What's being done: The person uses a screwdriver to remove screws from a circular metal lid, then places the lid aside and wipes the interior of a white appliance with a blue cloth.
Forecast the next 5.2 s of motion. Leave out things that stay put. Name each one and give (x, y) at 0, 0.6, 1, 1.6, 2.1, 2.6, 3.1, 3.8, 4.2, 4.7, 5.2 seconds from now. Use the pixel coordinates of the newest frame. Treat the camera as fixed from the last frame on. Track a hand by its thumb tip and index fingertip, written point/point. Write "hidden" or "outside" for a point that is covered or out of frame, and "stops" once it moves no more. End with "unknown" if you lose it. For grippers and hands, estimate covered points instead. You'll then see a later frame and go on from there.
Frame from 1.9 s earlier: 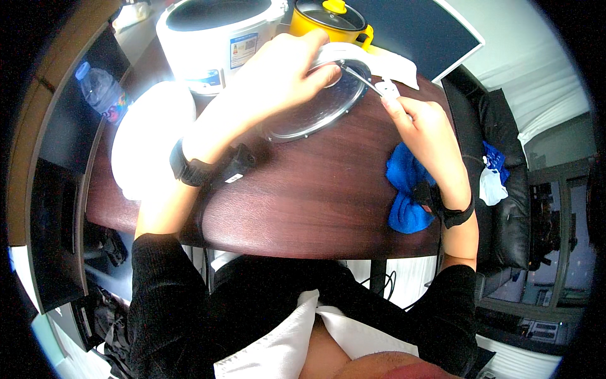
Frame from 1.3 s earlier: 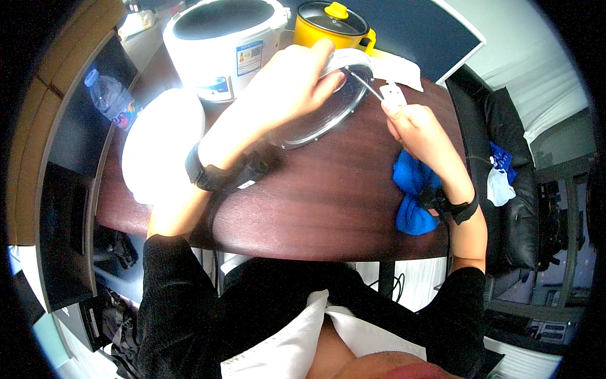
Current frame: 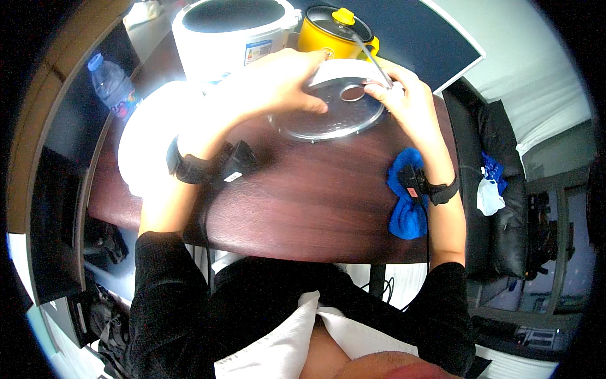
round metal lid with white rim: (331, 102) (333, 101) (312, 103) (313, 103) stops
screwdriver with gray handle: (391, 86) (403, 104) (391, 122) (392, 117) (377, 125) (376, 125) (390, 117) (368, 133) (390, 119) (374, 135) (389, 125)
left hand: (325, 100)/(321, 66) (343, 80)/(334, 54) (332, 77)/(327, 49) (336, 79)/(330, 47) (337, 78)/(340, 48) (338, 78)/(336, 48) (337, 78)/(338, 49) (338, 77)/(337, 48) (341, 79)/(341, 50) (345, 84)/(347, 54) (338, 80)/(340, 49)
right hand: (365, 89)/(375, 76) (389, 100)/(398, 95) (381, 121)/(392, 133) (382, 115)/(393, 130) (370, 115)/(379, 151) (367, 118)/(372, 147) (380, 116)/(393, 133) (366, 116)/(370, 154) (382, 119)/(390, 133) (371, 120)/(378, 160) (380, 122)/(388, 141)

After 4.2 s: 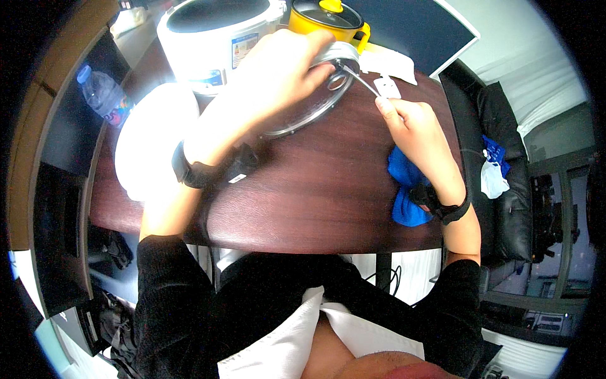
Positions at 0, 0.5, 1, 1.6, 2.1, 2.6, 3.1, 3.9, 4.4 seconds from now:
screwdriver with gray handle: (386, 104) (371, 122) (386, 111) (387, 100) (382, 103) (383, 108) (384, 101) (384, 106) (389, 100)
right hand: (377, 104)/(387, 118) (366, 107)/(376, 147) (376, 108)/(386, 127) (378, 100)/(390, 113) (371, 101)/(387, 130) (373, 107)/(384, 128) (374, 98)/(386, 120) (375, 105)/(388, 125) (378, 101)/(396, 115)

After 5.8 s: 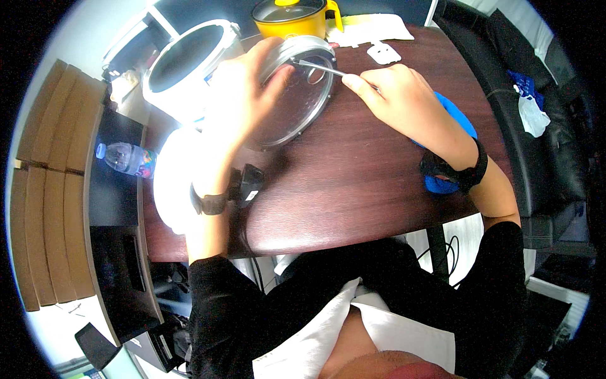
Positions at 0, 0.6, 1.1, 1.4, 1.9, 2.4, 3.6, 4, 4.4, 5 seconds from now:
screwdriver with gray handle: (358, 81) (358, 78) (360, 77) (352, 85) (343, 119) (362, 92) (362, 96) (358, 85) (359, 89) (362, 88)
right hand: (348, 84)/(372, 96) (349, 83)/(376, 93) (350, 83)/(377, 93) (338, 86)/(371, 113) (328, 90)/(358, 130) (347, 91)/(376, 112) (347, 94)/(376, 117) (345, 84)/(372, 105) (348, 88)/(375, 108) (351, 87)/(378, 108)

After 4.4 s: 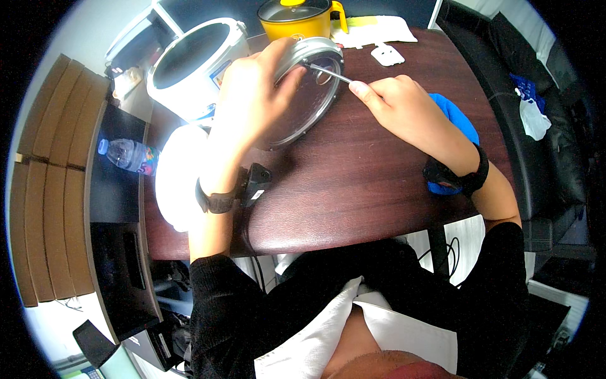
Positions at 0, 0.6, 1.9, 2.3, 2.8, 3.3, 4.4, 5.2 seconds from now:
screwdriver with gray handle: (365, 89) (367, 88) (360, 78) (361, 79) (358, 77) (365, 83) (352, 103) (352, 52)
left hand: (302, 68)/(291, 42) (304, 68)/(293, 43) (296, 68)/(280, 42) (296, 67)/(281, 42) (294, 67)/(283, 42) (302, 69)/(291, 43) (295, 69)/(283, 43) (305, 84)/(289, 46)
right hand: (354, 88)/(379, 109) (356, 87)/(382, 109) (350, 80)/(377, 97) (349, 83)/(378, 96) (344, 74)/(378, 98) (353, 86)/(379, 105) (337, 87)/(367, 125) (324, 66)/(329, 50)

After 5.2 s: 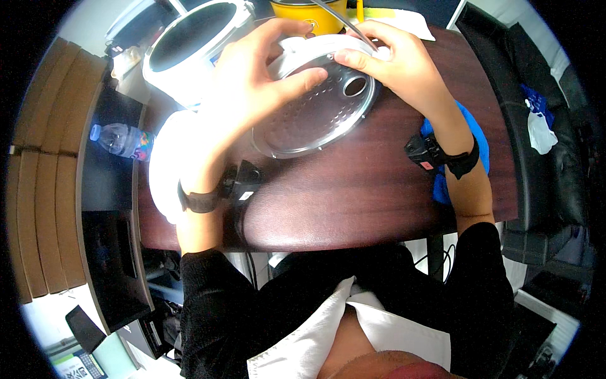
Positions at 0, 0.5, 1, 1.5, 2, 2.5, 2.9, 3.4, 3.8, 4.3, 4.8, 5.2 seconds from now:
round metal lid with white rim: (317, 99) (325, 86) (325, 83) (330, 81) (330, 81) (329, 80) (328, 80) (317, 82) (318, 85) (315, 87) (312, 88) (310, 89)
screwdriver with gray handle: (371, 45) (387, 41) (405, 42) (414, 62) (412, 70) (410, 70) (411, 70) (413, 54) (406, 58) (398, 58) (396, 60) (393, 79)
left hand: (316, 77)/(302, 32) (302, 70)/(287, 49) (303, 62)/(286, 46) (311, 53)/(295, 47) (315, 54)/(296, 43) (318, 60)/(297, 40) (314, 63)/(297, 38) (306, 55)/(289, 36) (307, 57)/(291, 37) (315, 55)/(287, 33) (313, 50)/(293, 35) (311, 57)/(290, 33)
right hand: (339, 58)/(345, 41) (353, 44)/(357, 34) (395, 45)/(406, 59) (401, 63)/(429, 83) (397, 72)/(431, 92) (394, 70)/(430, 91) (396, 71)/(427, 90) (400, 54)/(423, 73) (393, 59)/(418, 77) (386, 53)/(415, 78) (384, 52)/(414, 84) (379, 62)/(406, 100)

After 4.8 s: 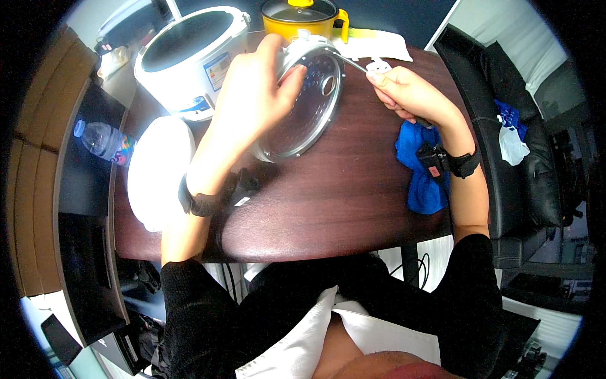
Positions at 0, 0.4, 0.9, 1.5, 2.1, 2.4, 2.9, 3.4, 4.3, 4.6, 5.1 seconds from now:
round metal lid with white rim: (299, 101) (297, 102) (304, 101) (327, 94) (299, 107) (298, 110) (301, 110) (301, 112) (300, 111) stops
screwdriver with gray handle: (377, 79) (373, 96) (379, 56) (395, 63) (395, 105) (390, 103) (390, 103) (393, 104) (385, 100) (365, 121) (385, 111)
left hand: (304, 66)/(287, 50) (301, 72)/(284, 48) (313, 77)/(297, 47) (316, 79)/(306, 65) (312, 74)/(294, 64) (310, 74)/(291, 64) (313, 74)/(293, 68) (313, 75)/(294, 67) (313, 81)/(290, 64) (308, 78)/(287, 62) (303, 76)/(284, 61)
right hand: (366, 71)/(392, 102) (362, 81)/(384, 116) (364, 57)/(371, 47) (383, 62)/(389, 62) (384, 104)/(399, 120) (380, 101)/(393, 116) (380, 101)/(392, 117) (383, 100)/(401, 119) (373, 97)/(393, 123) (361, 100)/(378, 142) (373, 111)/(395, 127)

